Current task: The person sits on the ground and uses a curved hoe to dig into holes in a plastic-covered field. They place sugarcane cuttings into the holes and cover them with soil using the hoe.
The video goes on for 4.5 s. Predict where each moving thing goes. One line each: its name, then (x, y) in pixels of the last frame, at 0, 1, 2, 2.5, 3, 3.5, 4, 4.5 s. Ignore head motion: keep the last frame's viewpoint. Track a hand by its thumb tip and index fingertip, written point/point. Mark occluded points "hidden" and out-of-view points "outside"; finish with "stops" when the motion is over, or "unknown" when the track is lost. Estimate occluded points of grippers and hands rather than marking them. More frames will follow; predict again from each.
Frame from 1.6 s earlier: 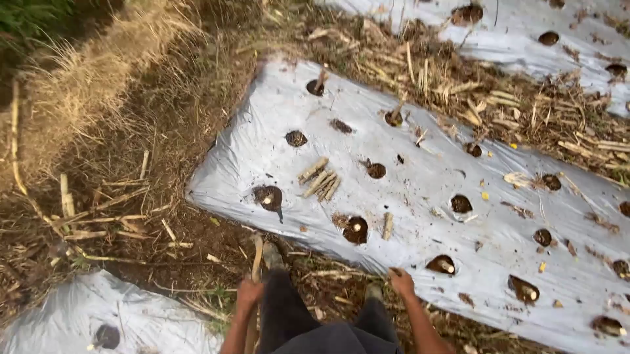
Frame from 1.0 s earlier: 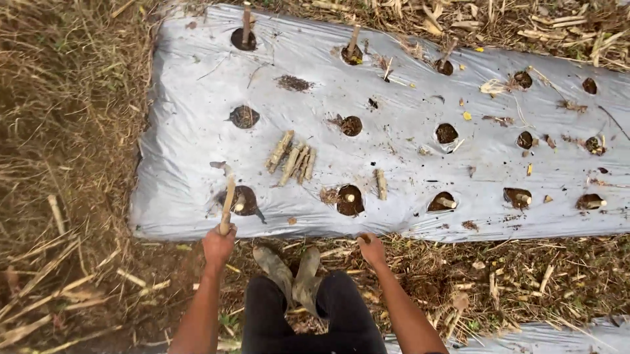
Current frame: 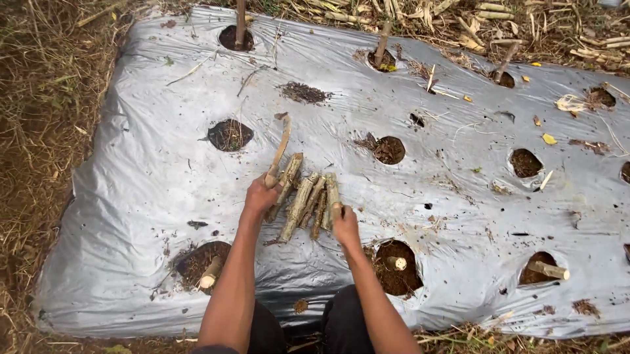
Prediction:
curved hoe with wooden handle: (273, 175) (285, 202) outside hidden hidden hidden hidden hidden
bundle of cane cuttings: (301, 201) (312, 204) outside hidden hidden hidden hidden hidden
thick pale cane cutting: (334, 197) (339, 209) outside hidden hidden hidden hidden hidden
left hand: (289, 187)/(279, 175) (299, 199)/(290, 185) outside unknown
right hand: (334, 206)/(333, 212) (330, 192)/(332, 201) outside unknown

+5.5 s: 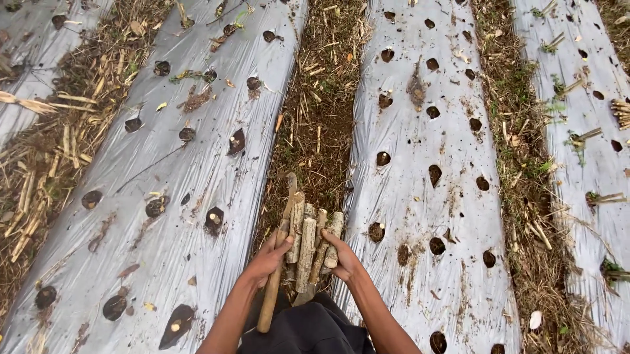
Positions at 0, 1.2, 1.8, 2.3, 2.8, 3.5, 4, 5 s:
curved hoe with wooden handle: (280, 251) (280, 47) (273, 10) outside (278, 21) (245, 56) (245, 59) (249, 80)
bundle of cane cuttings: (306, 246) (298, 42) outside outside (282, 20) (246, 54) stops
thick pale cane cutting: (334, 239) (318, 40) outside outside (285, 20) (250, 51) (253, 51) (261, 48)
left hand: (293, 238)/(278, 229) (283, 37)/(274, 43) outside/(265, 12) outside/(271, 2) (274, 8)/(271, 26) (245, 47)/(239, 54) (248, 52)/(241, 56) (248, 74)/(246, 76)
right hand: (332, 231)/(323, 238) (311, 26)/(312, 45) outside outside (277, 14)/(285, 27) (245, 48)/(245, 56) (249, 51)/(252, 51) (260, 52)/(263, 50)

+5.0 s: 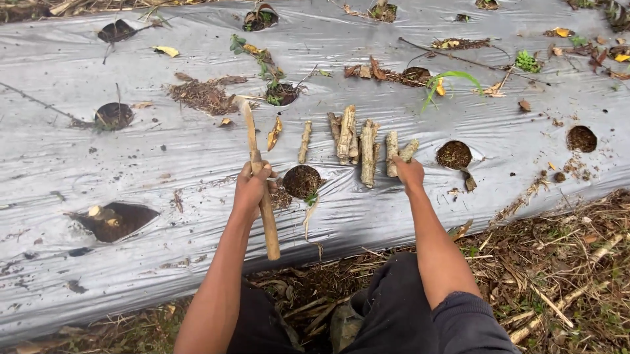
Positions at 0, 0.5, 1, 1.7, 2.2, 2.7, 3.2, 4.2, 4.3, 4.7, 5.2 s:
curved hoe with wooden handle: (259, 177) (243, 178) (241, 176) (246, 172) (258, 195) (279, 239) (287, 232) (301, 247) (302, 245) (297, 266) (304, 249)
thin short cane cutting: (305, 142) (305, 142) (305, 142) (277, 153) (302, 166) (317, 186) (330, 170) (331, 178) (331, 177) (334, 177) (334, 173)
small weed with pale dry strand: (309, 210) (309, 210) (309, 210) (309, 210) (309, 210) (303, 200) (308, 172) hidden hidden hidden hidden
left hand: (269, 167)/(267, 164) (254, 170)/(250, 166) (249, 167)/(245, 164) (252, 158)/(253, 158) (252, 164)/(264, 165) (279, 206)/(291, 222) (285, 202)/(295, 217) (306, 212)/(311, 228) (309, 213)/(310, 229) (308, 233)/(303, 241) (321, 224)/(312, 234)
right hand: (392, 158)/(409, 161) (395, 156)/(410, 152) (291, 156)/(272, 138) (292, 169)/(284, 161) (308, 155)/(321, 156) (312, 197)/(318, 195) (324, 172)/(330, 175) (327, 192)/(331, 183) (327, 192)/(332, 183) (329, 190)/(333, 179) (332, 184)/(333, 184)

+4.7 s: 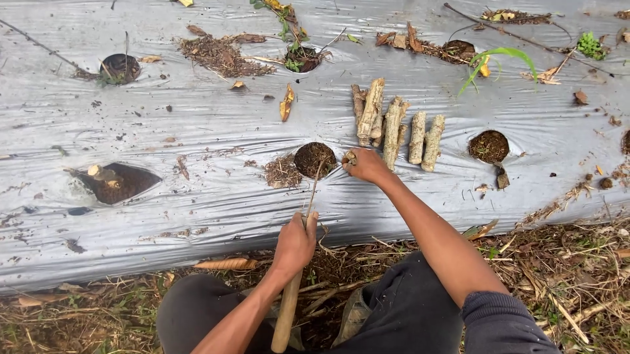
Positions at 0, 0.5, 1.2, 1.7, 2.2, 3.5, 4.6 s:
curved hoe with wooden handle: (299, 251) (309, 233) (296, 240) (309, 216) (292, 231) (308, 239) (310, 232)
thin short cane cutting: (350, 159) (352, 157) (351, 155) (351, 155) (329, 155) (345, 151) (344, 151)
left hand: (315, 218)/(309, 225) (330, 209)/(319, 218) (307, 212)/(306, 227) (324, 193)/(318, 204) (298, 201)/(300, 215) (324, 211)/(320, 222) (317, 212)/(317, 211)
right hand: (342, 172)/(348, 160) (347, 165)/(347, 165) (348, 165)/(347, 163) (347, 163)/(350, 153) (325, 162)/(328, 155) (339, 161)/(342, 149) (341, 158)/(341, 141)

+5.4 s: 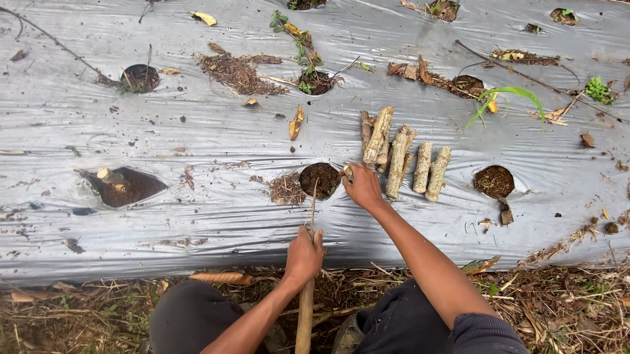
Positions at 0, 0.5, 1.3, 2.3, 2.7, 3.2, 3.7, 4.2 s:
curved hoe with wooden handle: (309, 260) (308, 257) (300, 253) (294, 262) (294, 249) (291, 258) (300, 240) (296, 261)
left hand: (323, 238)/(311, 238) (321, 236)/(316, 240) (313, 244)/(302, 239) (309, 237)/(303, 241) (312, 230)/(303, 231) (305, 232)/(300, 233) (316, 213)/(309, 222) (315, 235)/(308, 239)

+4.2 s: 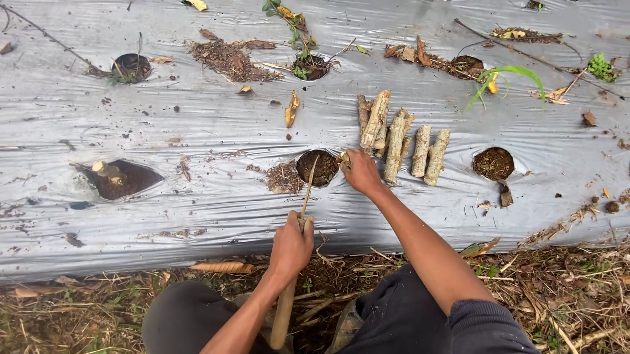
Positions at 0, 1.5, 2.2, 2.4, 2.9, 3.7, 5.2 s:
curved hoe with wooden handle: (295, 248) (302, 230) (290, 249) (300, 233) (303, 246) (300, 245) (271, 209)
thin short cane cutting: (345, 159) (346, 159) (345, 159) (346, 159) (346, 160) (346, 159) (330, 146)
left hand: (313, 221)/(307, 226) (315, 213)/(302, 209) (308, 224)/(299, 230) (311, 208)/(305, 216) (315, 234)/(311, 236) (320, 232)/(314, 228) (282, 186)/(279, 195)
right hand: (342, 168)/(345, 155) (342, 168)/(345, 154) (343, 169)/(345, 154) (344, 169)/(346, 154) (343, 170)/(345, 154) (343, 167)/(345, 152) (323, 136)/(324, 131)

